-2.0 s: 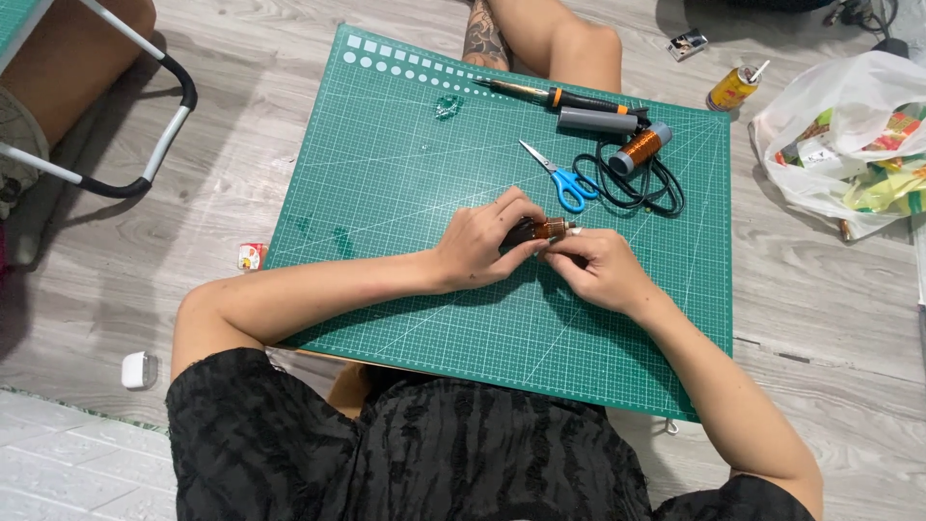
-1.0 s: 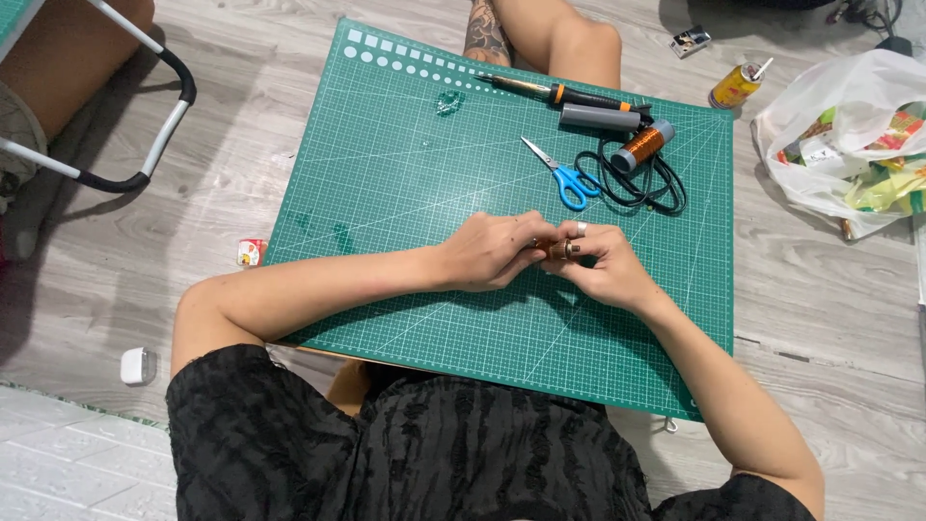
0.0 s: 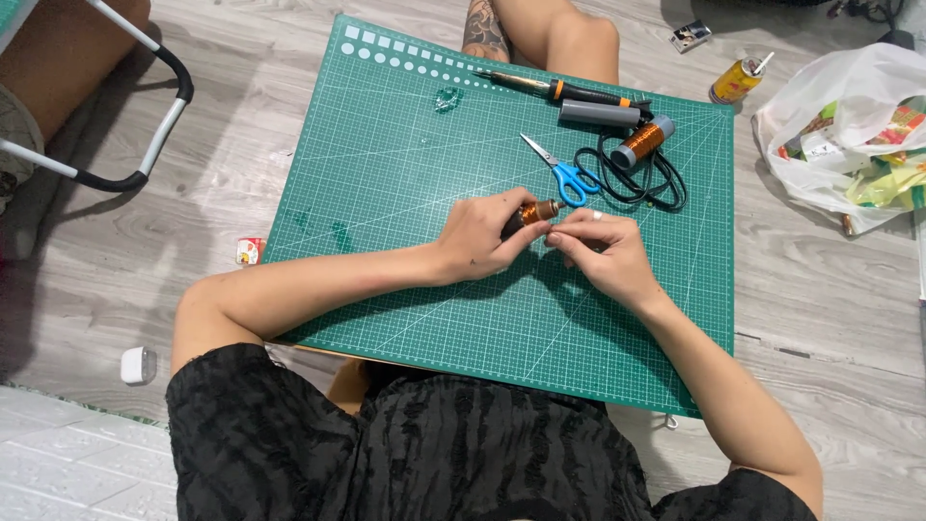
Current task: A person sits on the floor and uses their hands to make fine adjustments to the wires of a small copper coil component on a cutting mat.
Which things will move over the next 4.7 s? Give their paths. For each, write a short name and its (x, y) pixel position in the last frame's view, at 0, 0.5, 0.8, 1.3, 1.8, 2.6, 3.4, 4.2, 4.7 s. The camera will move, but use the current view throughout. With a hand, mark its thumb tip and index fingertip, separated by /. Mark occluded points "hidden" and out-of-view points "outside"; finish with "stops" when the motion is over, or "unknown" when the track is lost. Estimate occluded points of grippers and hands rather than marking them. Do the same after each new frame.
small copper coil component with dark body: (530, 214) (508, 170) (508, 167) (514, 173) (531, 207) (534, 210) (534, 211) (534, 197) (538, 202)
left hand: (544, 222)/(532, 214) (522, 173)/(522, 189) (518, 165)/(517, 190) (527, 173)/(523, 198) (543, 213)/(537, 222) (544, 217)/(538, 225) (544, 217)/(540, 227) (546, 203)/(538, 222) (548, 206)/(542, 226)
right hand: (553, 236)/(545, 230) (562, 230)/(557, 220) (561, 234)/(554, 231) (553, 239)/(546, 247) (543, 238)/(545, 229) (552, 239)/(560, 239) (543, 247)/(567, 245) (552, 229)/(558, 234) (571, 210)/(571, 224)

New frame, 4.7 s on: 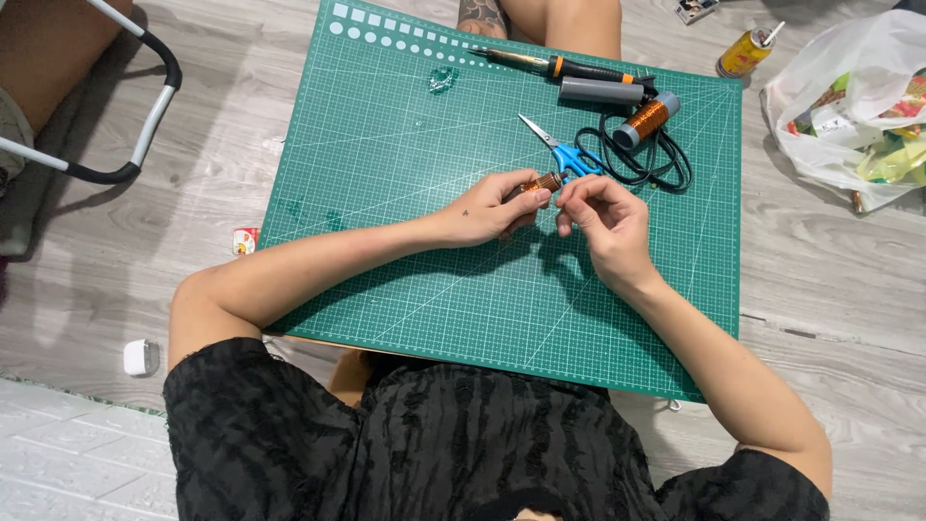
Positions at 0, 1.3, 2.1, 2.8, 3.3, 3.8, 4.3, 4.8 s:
right hand: (569, 195)/(569, 209) (585, 194)/(600, 182) (572, 200)/(571, 190) (580, 192)/(569, 197) (567, 217)/(571, 227) (577, 194)/(568, 207) (564, 214)/(545, 204) (563, 248)/(536, 200)

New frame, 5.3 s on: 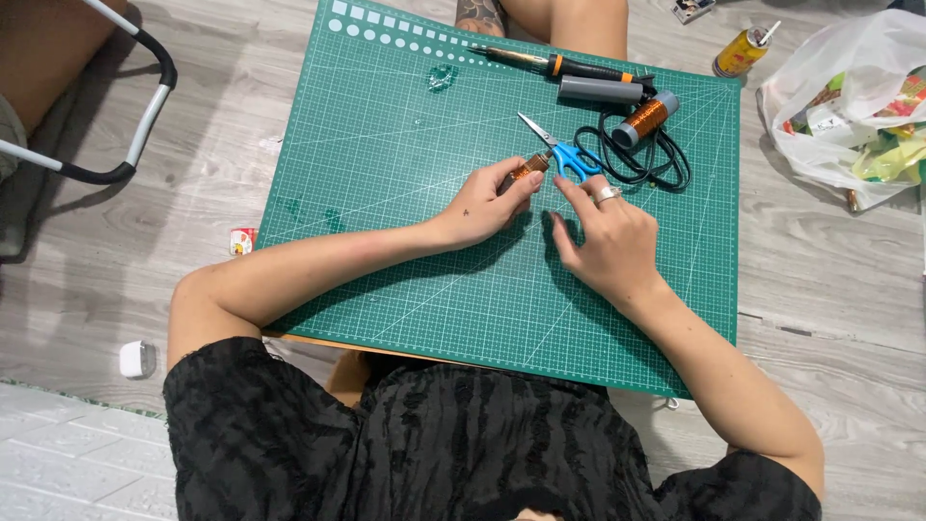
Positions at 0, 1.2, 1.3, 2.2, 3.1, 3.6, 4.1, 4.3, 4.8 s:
small copper coil component with dark body: (524, 171) (530, 176) (527, 175) (529, 181) (543, 260) (586, 279) (630, 297) (643, 277) (549, 211)
left hand: (537, 175)/(534, 197) (540, 179)/(540, 200) (539, 177)/(538, 198) (543, 183)/(540, 204) (548, 274)/(552, 246) (577, 289)/(584, 261) (624, 310)/(638, 283) (624, 293)/(644, 262) (553, 234)/(550, 190)
right hand: (556, 211)/(557, 177) (562, 207)/(578, 232) (562, 213)/(570, 209) (572, 218)/(538, 223) (561, 225)/(552, 219) (616, 234)/(606, 230) (664, 282)/(662, 285) (655, 277)/(650, 280) (581, 222)/(561, 215)

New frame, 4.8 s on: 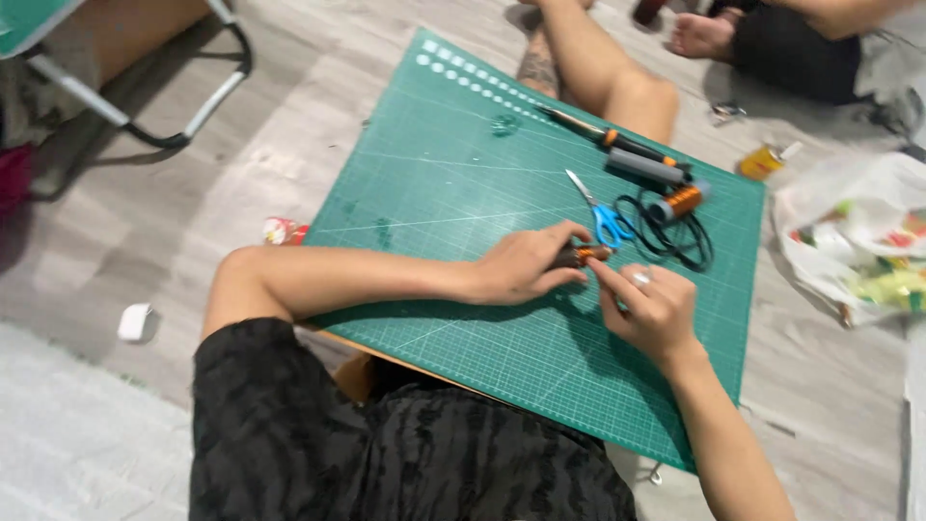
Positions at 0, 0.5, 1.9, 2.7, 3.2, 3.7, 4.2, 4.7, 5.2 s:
small copper coil component with dark body: (582, 256) (561, 238) (566, 273) (568, 265) (568, 272) (566, 265) (566, 268) stops
left hand: (583, 277)/(584, 237) (570, 252)/(569, 222) (567, 286)/(579, 259) (569, 274)/(565, 257) (568, 270)/(566, 267) (570, 260)/(566, 258) (574, 266)/(565, 267) (579, 259)/(571, 260) (576, 261)/(583, 243)
right hand: (611, 271)/(594, 262) (595, 260)/(573, 256) (579, 268)/(584, 272) (577, 273)/(580, 274) (580, 272)/(578, 275) (571, 271)/(573, 266) (575, 277)/(573, 275) (580, 271)/(577, 261) (582, 270)/(588, 247)

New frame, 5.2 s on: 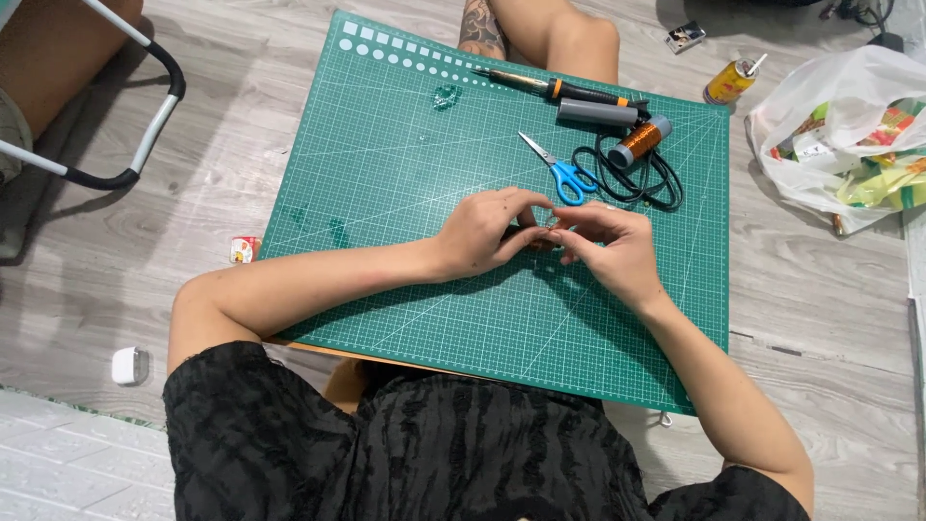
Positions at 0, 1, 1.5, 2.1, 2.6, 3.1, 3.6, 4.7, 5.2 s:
left hand: (545, 227)/(549, 207) (543, 223)/(550, 215) (530, 203)/(529, 204) (523, 198)/(524, 201) (530, 204)/(527, 202) (530, 223)/(532, 221) (523, 224)/(518, 231) (547, 234)/(545, 224) (549, 240)/(548, 226)
right hand: (553, 236)/(556, 211) (556, 235)/(569, 197) (566, 227)/(570, 195) (583, 213)/(577, 197) (564, 223)/(561, 207) (563, 225)/(567, 194) (574, 214)/(575, 199) (576, 228)/(567, 226) (570, 216)/(561, 219)

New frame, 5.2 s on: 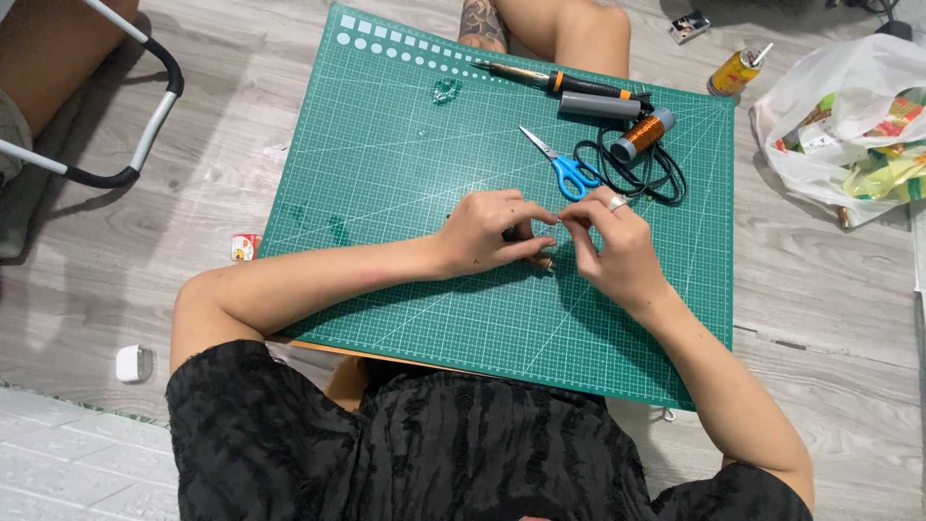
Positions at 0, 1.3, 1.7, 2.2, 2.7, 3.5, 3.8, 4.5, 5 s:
left hand: (550, 237)/(549, 222) (546, 229)/(543, 227) stops
right hand: (571, 212)/(562, 216) (564, 242)/(560, 233) (600, 205)/(587, 205) (619, 194)/(607, 191) (575, 215)/(568, 215) (570, 209)/(568, 212) (567, 214)/(568, 218) (561, 217)/(560, 216) (551, 228)/(553, 230)

